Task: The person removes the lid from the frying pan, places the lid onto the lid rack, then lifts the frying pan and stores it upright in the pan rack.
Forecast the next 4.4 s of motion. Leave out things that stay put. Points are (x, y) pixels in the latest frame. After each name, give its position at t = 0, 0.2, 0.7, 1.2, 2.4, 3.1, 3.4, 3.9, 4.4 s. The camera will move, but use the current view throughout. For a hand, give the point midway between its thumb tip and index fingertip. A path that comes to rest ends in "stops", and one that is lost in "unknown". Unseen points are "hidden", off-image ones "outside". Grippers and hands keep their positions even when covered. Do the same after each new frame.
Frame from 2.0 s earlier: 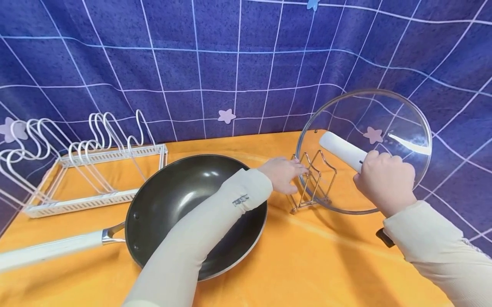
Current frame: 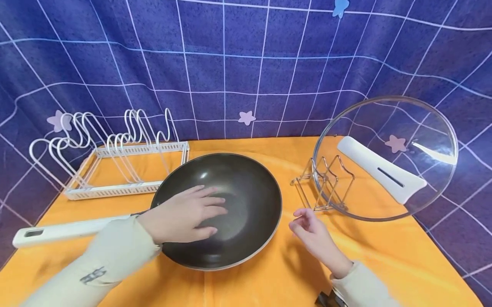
white frying pan with black interior: (218, 211) (218, 211) (218, 211) (213, 211) (213, 209) (214, 200) (214, 201) (217, 192) (223, 183)
left hand: (215, 219) (199, 212) (121, 205) (98, 218) (103, 239) (107, 246) (106, 248) (112, 242) (125, 232)
right hand: (288, 220) (283, 224) (271, 229) (271, 225) (274, 212) (275, 199) (272, 208) (274, 198) (276, 190)

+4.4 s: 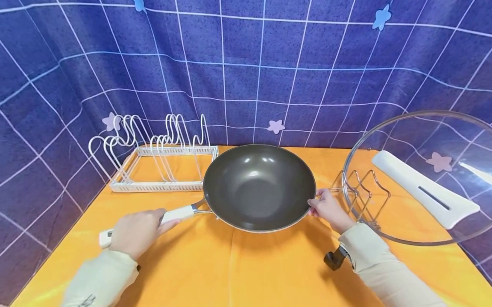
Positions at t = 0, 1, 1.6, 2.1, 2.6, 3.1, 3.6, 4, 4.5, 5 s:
white frying pan with black interior: (258, 188) (257, 173) (256, 172) (256, 171) (258, 166) (256, 167) (256, 167) (256, 166) (256, 165) (252, 157)
left hand: (163, 225) (173, 214) (161, 229) (172, 238) (210, 243) (242, 236) (248, 223) (254, 222) (259, 225) (258, 220)
right hand: (304, 199) (302, 175) (295, 191) (294, 183) (295, 176) (271, 207) (241, 243) (231, 249) (238, 257) (239, 255)

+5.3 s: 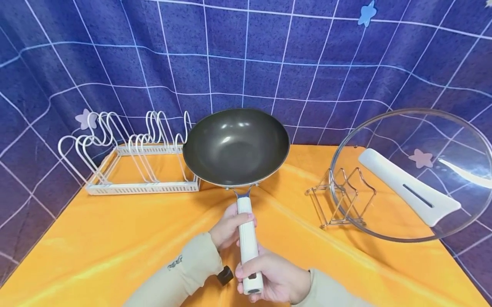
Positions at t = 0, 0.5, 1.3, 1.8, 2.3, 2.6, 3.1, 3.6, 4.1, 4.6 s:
white frying pan with black interior: (237, 152) (247, 153) (249, 142) (244, 136) (243, 128) (246, 120) (242, 117) (226, 110) (223, 102) (211, 86)
left hand: (247, 215) (256, 219) (261, 216) (258, 213) (257, 205) (260, 202) (257, 210) (251, 211) stops
right hand: (231, 259) (240, 266) (244, 271) (244, 269) (244, 260) (246, 253) (247, 258) (242, 261) (241, 261) (239, 252)

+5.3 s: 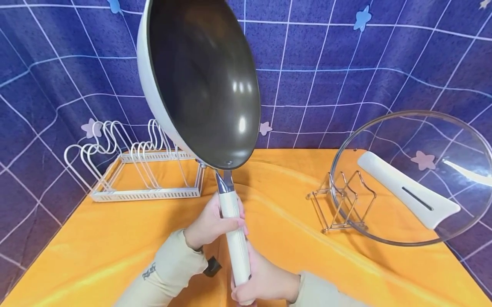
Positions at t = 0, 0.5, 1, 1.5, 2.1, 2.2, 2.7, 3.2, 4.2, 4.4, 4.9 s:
white frying pan with black interior: (201, 87) (198, 83) (193, 78) (187, 77) (193, 77) (188, 77) (184, 76) (177, 80) (166, 92) stops
left hand: (238, 217) (231, 212) (225, 203) (224, 196) (218, 189) (216, 189) (204, 182) (195, 183) (184, 193) stops
right hand: (224, 264) (216, 274) (211, 263) (218, 263) (208, 260) (208, 260) (192, 248) (183, 248) (169, 256) stops

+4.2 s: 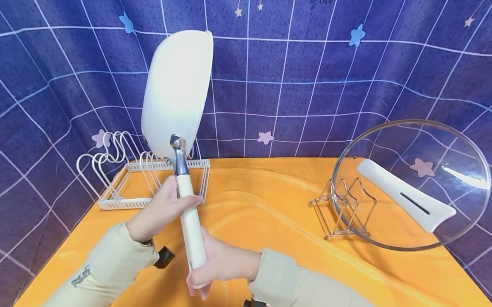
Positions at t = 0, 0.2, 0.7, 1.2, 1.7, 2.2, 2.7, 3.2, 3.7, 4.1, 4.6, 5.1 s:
white frying pan with black interior: (177, 103) (178, 105) (177, 106) (171, 109) (171, 112) (172, 112) (174, 112) (176, 118) stops

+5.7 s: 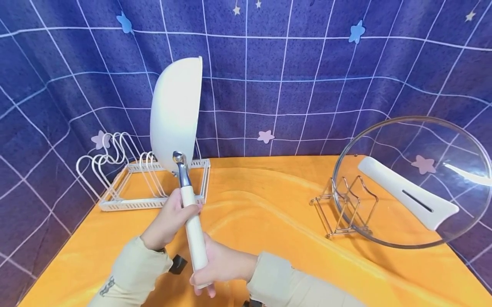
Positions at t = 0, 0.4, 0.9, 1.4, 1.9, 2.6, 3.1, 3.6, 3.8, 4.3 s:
white frying pan with black interior: (176, 124) (176, 125) (177, 127) (177, 129) (179, 131) (183, 138) (182, 140) (183, 145) (184, 146) (185, 152)
left hand: (194, 202) (194, 205) (196, 205) (195, 207) (194, 209) (198, 212) (196, 215) (197, 218) (197, 217) (196, 225)
right hand: (183, 262) (183, 264) (184, 265) (187, 269) (187, 272) (189, 276) (188, 278) stops

